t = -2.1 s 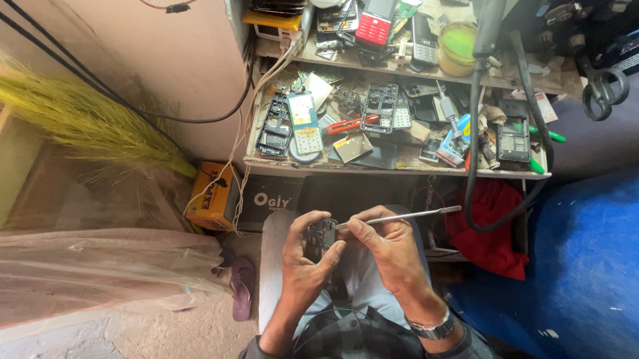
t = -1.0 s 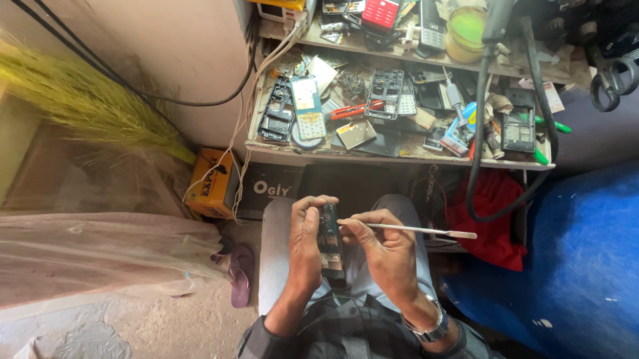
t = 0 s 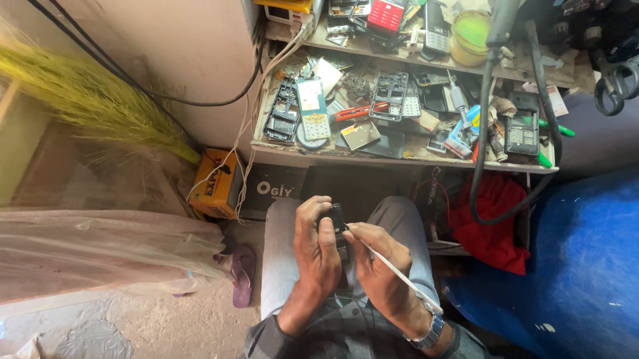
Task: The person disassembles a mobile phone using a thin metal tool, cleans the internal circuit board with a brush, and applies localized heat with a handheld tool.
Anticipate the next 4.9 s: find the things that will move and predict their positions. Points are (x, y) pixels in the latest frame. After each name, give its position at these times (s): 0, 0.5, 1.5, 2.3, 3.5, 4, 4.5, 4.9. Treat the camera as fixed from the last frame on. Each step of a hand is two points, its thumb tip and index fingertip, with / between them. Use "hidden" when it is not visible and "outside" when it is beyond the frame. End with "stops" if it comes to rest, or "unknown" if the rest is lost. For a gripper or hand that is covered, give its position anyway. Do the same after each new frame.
thin metal pry tool: (393, 269) (404, 217) (409, 222) (397, 219) (391, 264) (506, 246) (515, 245) (513, 246)
phone front housing with yellowish keypad: (334, 228) (329, 233) (333, 240) (336, 251) (333, 233) (319, 198) (274, 107) (286, 106)
blue circuit board with clean white keypad sheet: (337, 225) (332, 231) (336, 238) (341, 248) (341, 223) (448, 176) (463, 180) (459, 180)
left hand: (324, 220)/(327, 205) (308, 221)/(324, 204) (315, 218)/(329, 205) (327, 220)/(335, 208) (313, 208)/(333, 184) (304, 181)/(314, 168) (270, 93)/(255, 65) (284, 99)/(263, 66)
right hand: (347, 236)/(355, 227) (357, 221)/(355, 219) (357, 228)/(356, 224) (359, 229)/(356, 227) (358, 237)/(353, 238) (464, 195)/(452, 194) (478, 199)/(468, 200) (475, 200)/(464, 199)

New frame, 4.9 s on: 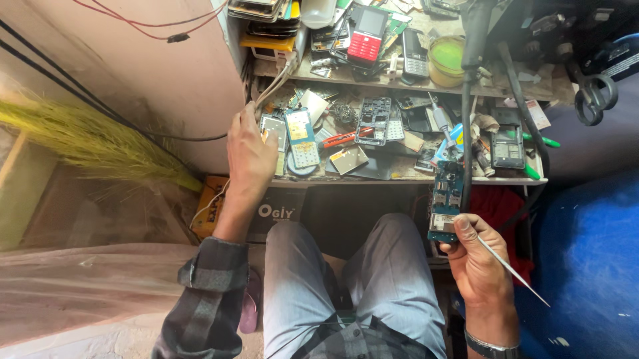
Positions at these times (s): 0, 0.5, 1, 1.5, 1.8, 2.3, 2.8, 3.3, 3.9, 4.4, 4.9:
thin metal pry tool: (505, 265) (489, 256) (404, 263) (472, 272) (483, 245) (469, 212) (452, 135) (431, 123) stops
blue circuit board with clean white keypad sheet: (446, 201) (429, 196) (366, 208) (339, 220) (338, 221) (335, 223) (329, 223) (312, 224) (274, 226) (277, 172) (303, 144)
blue circuit board with copper patch: (302, 138) (302, 138) (302, 138) (302, 138) (302, 138) (302, 138) (302, 138) (302, 138) (302, 138) (322, 129) (341, 145)
stained white keypad dome sheet: (306, 155) (306, 155) (306, 155) (306, 155) (306, 155) (306, 155) (306, 155) (306, 155) (306, 155) (332, 150) (350, 168)
left hand: (272, 134)/(250, 104) (320, 180)/(314, 162) (351, 225)/(353, 201) (314, 211)/(347, 205) (320, 215)/(346, 203) (323, 225)/(340, 202) (333, 237)/(336, 204) (320, 233)/(314, 206) (277, 235)/(273, 202) (283, 181)/(250, 145) (304, 151)/(287, 115)
right hand: (463, 221)/(453, 221) (446, 217)/(438, 214) (377, 242)/(382, 229) (425, 234)/(414, 219) (437, 245)/(412, 242) (437, 236)/(413, 246) (454, 162)/(458, 141) (429, 142)/(434, 127) (301, 168)/(329, 162) (344, 143)/(346, 151) (372, 168)/(364, 174)

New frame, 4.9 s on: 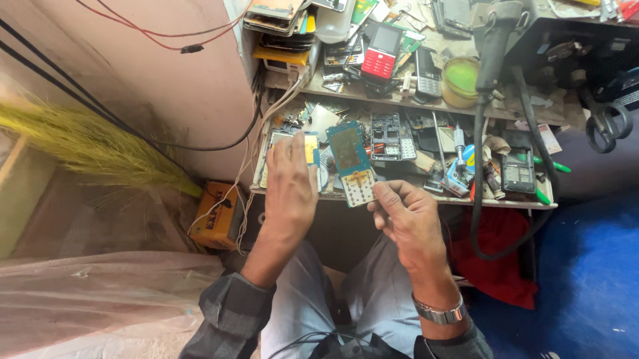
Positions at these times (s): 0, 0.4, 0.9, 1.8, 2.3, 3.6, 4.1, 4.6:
blue circuit board with copper patch: (351, 164) (329, 205) (340, 227) (338, 226) (324, 223) (322, 230) (328, 232) (331, 235)
stained white keypad dome sheet: (359, 187) (338, 228) (345, 253) (343, 256) (360, 282) (412, 194) stops
left hand: (312, 167)/(298, 130) (318, 211)/(342, 191) (333, 231)/(351, 211) (327, 229)/(345, 209) (313, 223)/(331, 201) (308, 232)/(329, 210) (315, 235)/(335, 214) (321, 241)/(340, 216)
right hand: (382, 187)/(373, 193) (352, 227)/(359, 218) (353, 243)/(354, 232) (351, 257)/(357, 255) (375, 280)/(381, 282) (414, 209)/(422, 195) (356, 247)/(359, 236) (342, 245)/(344, 241)

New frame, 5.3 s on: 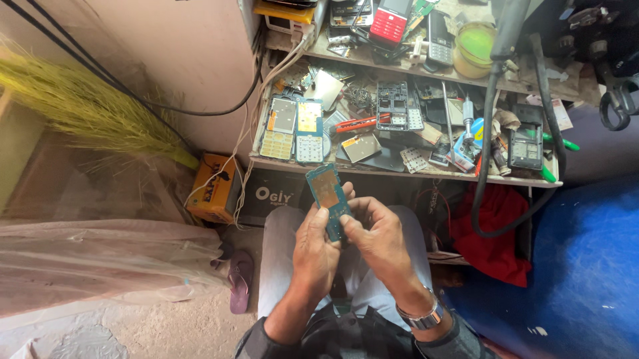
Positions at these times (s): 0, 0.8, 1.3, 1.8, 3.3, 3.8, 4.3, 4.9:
blue circuit board with copper patch: (330, 201) (335, 203) (330, 200) (330, 195) (315, 201) stops
left hand: (320, 209)/(338, 187) (326, 211)/(341, 191) (320, 204)/(337, 185) (319, 198)/(337, 178) (302, 207)/(322, 184) stops
right hand: (341, 218)/(342, 210) (346, 214)/(342, 212) (347, 212)/(339, 207) (374, 198)/(360, 201) (426, 157)/(423, 148) (420, 157)/(418, 149) (420, 152)/(419, 143) (442, 131)/(447, 129)

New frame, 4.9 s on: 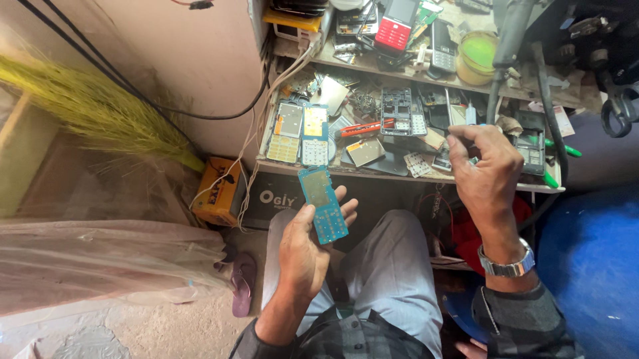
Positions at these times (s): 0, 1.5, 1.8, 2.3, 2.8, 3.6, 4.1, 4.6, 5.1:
blue circuit board with copper patch: (323, 204) (342, 219) (315, 211) (336, 213) (342, 218) (352, 211) (343, 212) (309, 203) (291, 210)
left hand: (307, 207)/(329, 187) (349, 236)/(297, 194) (318, 237)/(286, 192) (344, 230)/(308, 199) (341, 236)/(317, 208) (351, 258)/(293, 189) (348, 236)/(305, 186) (293, 217)/(311, 182) (269, 202)/(294, 178)
right hand: (450, 135)/(455, 133) (389, 205)/(380, 197) (468, 166)/(450, 152) (352, 205)/(357, 183) (358, 211)/(356, 192) (376, 183)/(374, 165) (364, 186)/(363, 165) (511, 128)/(498, 105) outside

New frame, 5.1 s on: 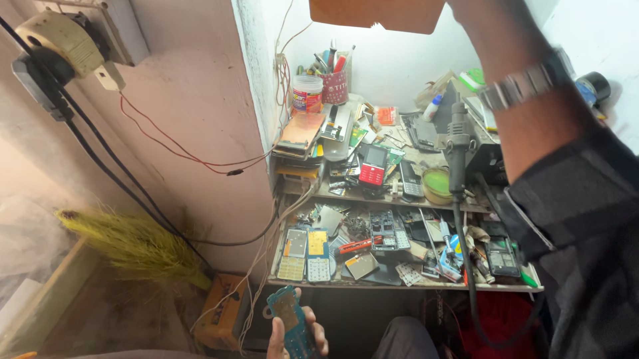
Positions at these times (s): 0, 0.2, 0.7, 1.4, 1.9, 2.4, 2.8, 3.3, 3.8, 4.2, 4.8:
blue circuit board with copper patch: (294, 325) (291, 322) (305, 303) (324, 328) (324, 330) (326, 333) (319, 345) (316, 336) (315, 333) (317, 336) (319, 339)
yellow squeeze bottle: hidden hidden hidden (377, 314) (376, 314) (374, 315) (397, 280) hidden hidden hidden hidden
left hand: (273, 319)/(295, 293) (268, 316)/(295, 292) (283, 294)/(312, 276) (300, 317)/(329, 301) (300, 319)/(329, 302) (302, 321)/(330, 303) (295, 332)/(323, 315) (291, 323)/(319, 306) (293, 319)/(320, 303) (296, 320)/(323, 306) (299, 323)/(325, 309)
right hand: (432, 48)/(439, 45) (429, 76)/(441, 69) (410, 140)/(425, 116) (398, 319)/(378, 292) (401, 316)/(376, 291) (397, 316)/(373, 292) (395, 303)/(387, 268) (385, 143)/(389, 137) (383, 148)/(386, 145) (490, 164)/(489, 165) (460, 229)/(465, 230)

